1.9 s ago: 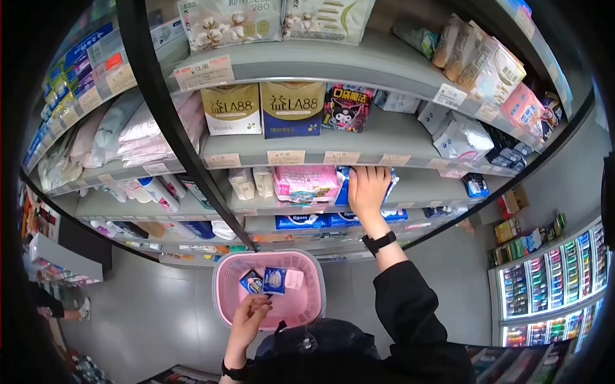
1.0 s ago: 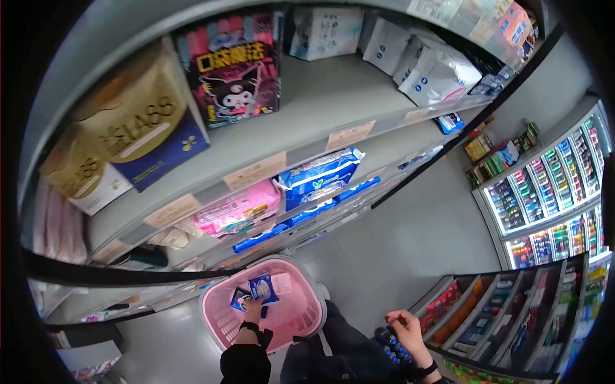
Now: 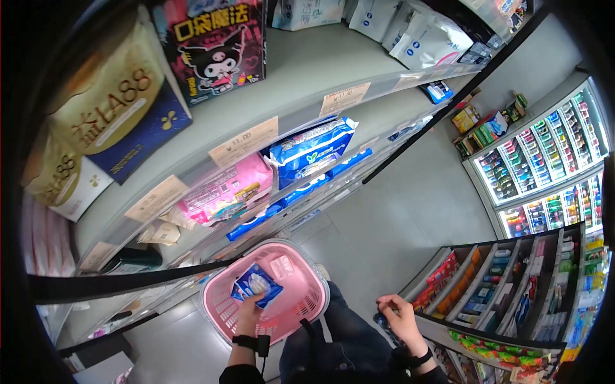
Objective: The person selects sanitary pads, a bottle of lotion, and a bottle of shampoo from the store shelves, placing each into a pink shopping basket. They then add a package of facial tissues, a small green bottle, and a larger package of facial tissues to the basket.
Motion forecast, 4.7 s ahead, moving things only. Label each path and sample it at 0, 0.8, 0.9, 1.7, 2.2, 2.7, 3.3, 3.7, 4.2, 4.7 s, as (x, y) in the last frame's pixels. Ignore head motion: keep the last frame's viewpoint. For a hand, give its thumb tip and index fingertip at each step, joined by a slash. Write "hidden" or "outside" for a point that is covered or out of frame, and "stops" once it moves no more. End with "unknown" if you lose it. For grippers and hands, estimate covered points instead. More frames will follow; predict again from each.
blue and white sanitary pad pack: (258, 285) (314, 331) (319, 337) (324, 171) (317, 156) (318, 155) (309, 154) (318, 159) stops
left hand: (263, 293)/(261, 285) (303, 350)/(281, 332) (310, 348)/(290, 331) (286, 357)/(274, 348) (284, 350)/(274, 342) (281, 352)/(271, 344) (274, 351)/(264, 342) (274, 352)/(264, 344) (270, 353)/(261, 345) (249, 308)/(244, 303)
right hand: (382, 305)/(380, 301) (338, 333)/(333, 298) (341, 337)/(339, 296) (341, 174)/(346, 154) (331, 157)/(332, 143) (314, 185)/(329, 146) (299, 177)/(317, 139) (332, 176)/(346, 154) (322, 180)/(326, 160) (375, 263)/(371, 257)

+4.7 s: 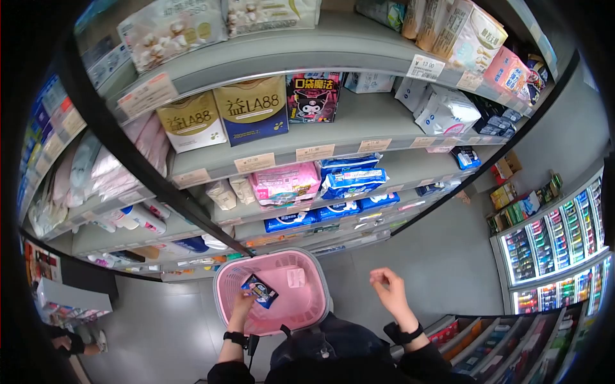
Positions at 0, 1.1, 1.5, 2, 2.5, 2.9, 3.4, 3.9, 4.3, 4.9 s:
black and blue sanitary pad pack: (260, 291) (269, 281) (281, 282) (276, 321) (312, 307) (297, 311) (293, 292) (321, 213) (324, 212) (335, 212)
left hand: (256, 295)/(254, 291) (268, 288)/(269, 285) (278, 302)/(276, 286) (260, 326)/(263, 323) (289, 321)/(260, 287) (279, 313)/(287, 292) (257, 306)/(264, 296) (247, 337)/(245, 327) (243, 339)/(241, 330) (257, 316)/(258, 308)
right hand: (375, 280)/(373, 274) (366, 332)/(368, 328) (343, 313)/(344, 305) (311, 320)/(309, 290) (334, 311)/(336, 281) (319, 334)/(316, 307) (319, 278)/(318, 266) (306, 210)/(315, 203) (309, 211)/(316, 203) (319, 223)/(319, 211)

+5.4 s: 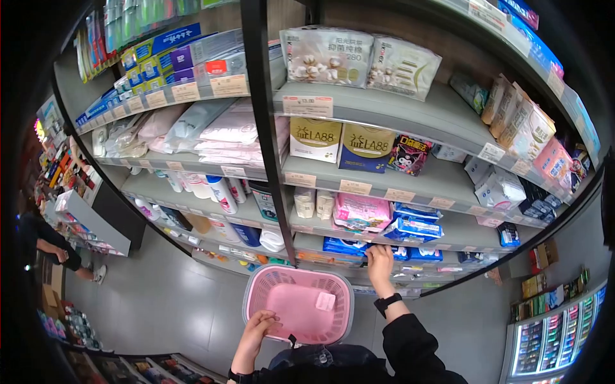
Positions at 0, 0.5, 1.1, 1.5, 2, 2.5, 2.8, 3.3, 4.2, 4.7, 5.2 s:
small pale pink panty liner pack: (326, 301) (326, 301) (326, 301) (326, 301) (319, 306) (312, 311) (306, 312) (301, 303) (348, 314) (356, 324) (363, 333)
left hand: (271, 320)/(273, 315) (275, 320)/(278, 315) (292, 299)/(294, 295) (317, 296)/(310, 291) (334, 308)/(327, 291) (315, 317)/(307, 300) (310, 316)/(302, 303) (292, 303)/(289, 296) (327, 322)/(332, 289) (340, 336)/(345, 301) (346, 340)/(347, 309)
right hand: (369, 253)/(370, 252) (371, 255)/(372, 252) (404, 293)/(403, 289) (407, 340)/(407, 337) (397, 368)/(399, 366) (391, 366)/(392, 365) (390, 363)/(391, 361) (388, 325)/(390, 318) (386, 320)/(391, 301) (370, 339)/(384, 302) (377, 330)/(390, 307)

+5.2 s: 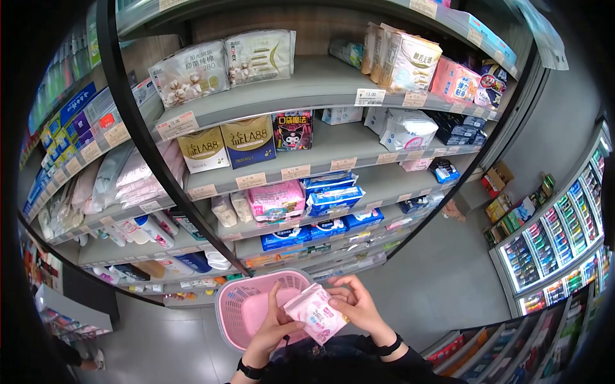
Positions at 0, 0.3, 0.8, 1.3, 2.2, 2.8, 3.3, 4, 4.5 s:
small pale pink panty liner pack: (316, 313) (307, 304) (294, 310) (279, 330) (333, 316) (419, 287) (427, 290) (417, 303) (418, 301)
left hand: (304, 325)/(294, 295) (290, 318)/(284, 290) (271, 319)/(274, 301) (266, 341)/(266, 306) (320, 324)/(311, 303) (401, 300)/(386, 284) (412, 303)/(393, 286) (403, 312)/(381, 294) (405, 313)/(382, 295)
right hand: (331, 305)/(334, 280) (324, 325)/(326, 284) (307, 335)/(321, 289) (298, 348)/(307, 308) (348, 335)/(351, 291) (422, 308)/(415, 273) (428, 310)/(418, 275) (420, 319)/(403, 284) (420, 317)/(405, 283)

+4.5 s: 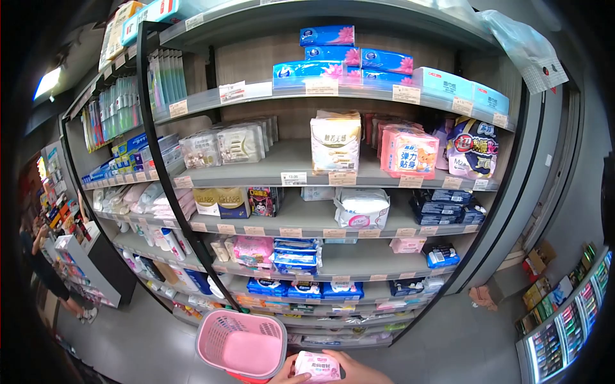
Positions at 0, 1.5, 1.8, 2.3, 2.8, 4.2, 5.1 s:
small pale pink panty liner pack: (317, 367) (335, 364) (333, 364) (323, 367) (318, 370) (306, 372) (276, 358)
left hand: (309, 374)/(300, 351) (328, 372)/(324, 354) (325, 372)/(321, 355) (312, 373)/(309, 356) (305, 375)/(303, 357) (296, 377)/(292, 358) (259, 370)/(261, 338)
right hand: outside/(328, 351) outside/(344, 354) unknown

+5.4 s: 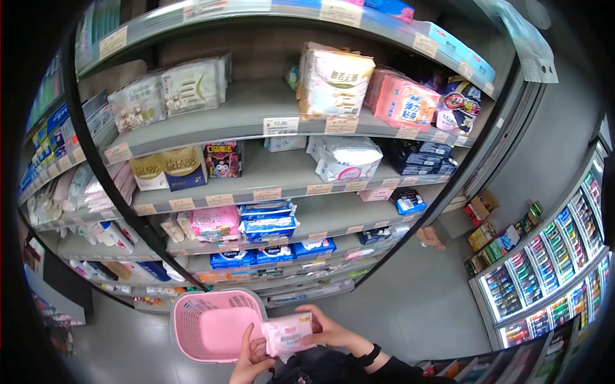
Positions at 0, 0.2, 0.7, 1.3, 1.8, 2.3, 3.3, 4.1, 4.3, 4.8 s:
small pale pink panty liner pack: (288, 334) (335, 278) (389, 206) (388, 204) (388, 204) (388, 204) (388, 204) hidden hidden hidden
left hand: (274, 364)/(253, 327) (270, 359)/(259, 332) (291, 339)/(281, 322) (302, 330)/(293, 320) (252, 374)/(247, 367) outside (114, 382)/(118, 379) (78, 323)/(82, 321) unknown
right hand: (304, 342)/(299, 308) (345, 290)/(354, 260) (392, 216)/(399, 196) (405, 216)/(408, 205) (359, 233)/(359, 227) unknown

